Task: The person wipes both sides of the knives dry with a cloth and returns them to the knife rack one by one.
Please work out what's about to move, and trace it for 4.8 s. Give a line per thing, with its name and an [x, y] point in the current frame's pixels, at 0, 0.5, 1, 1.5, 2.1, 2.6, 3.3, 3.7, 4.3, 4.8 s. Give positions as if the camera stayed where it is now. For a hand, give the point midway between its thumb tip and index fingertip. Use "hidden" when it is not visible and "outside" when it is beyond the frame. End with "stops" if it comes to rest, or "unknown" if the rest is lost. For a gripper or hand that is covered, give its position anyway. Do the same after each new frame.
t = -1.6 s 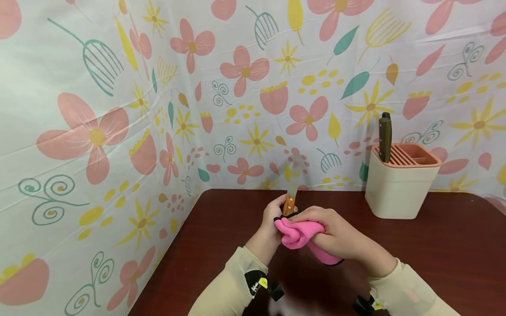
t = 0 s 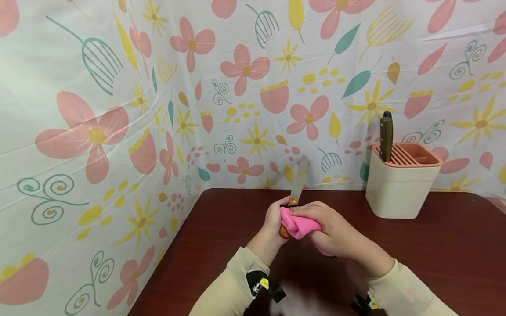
pink cloth: [304, 227] [306, 236] [308, 239] [320, 220] [307, 219] [306, 232] [311, 237] [323, 237] [364, 236] [418, 252]
right hand: [309, 219] [306, 226] [307, 231] [319, 208] [312, 211] [308, 222] [314, 229] [320, 227] [359, 226] [413, 243]

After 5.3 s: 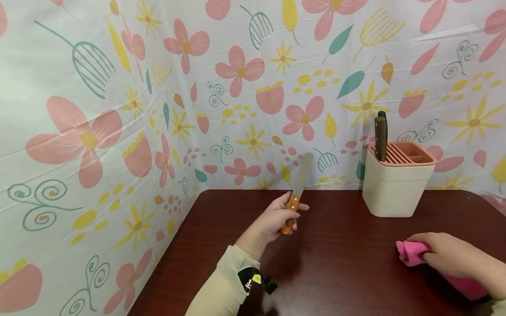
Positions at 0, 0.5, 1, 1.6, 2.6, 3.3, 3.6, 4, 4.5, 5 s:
knife with orange-brown wooden handle: [296, 193] [294, 190] [306, 189] [302, 188] [307, 163] [359, 105] [382, 101] [389, 108] [389, 112] [393, 135]
pink cloth: [430, 261] [430, 261] [433, 262] [435, 263] [448, 263] stops
left hand: [309, 202] [302, 201] [300, 198] [293, 190] [306, 141] [366, 72] [389, 64] [398, 72] [398, 79] [404, 101]
right hand: [423, 247] [423, 247] [424, 249] [427, 248] [445, 164] [435, 165] [434, 165] [436, 164] [434, 164] [420, 163]

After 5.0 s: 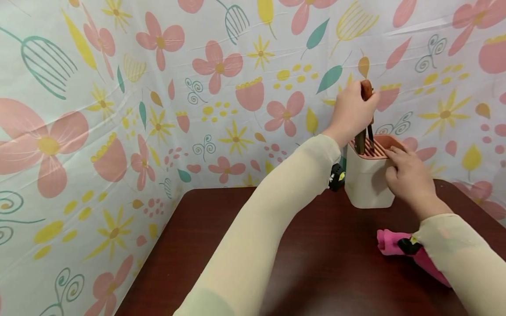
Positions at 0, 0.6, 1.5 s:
left hand: [379, 96] [385, 118] [386, 132]

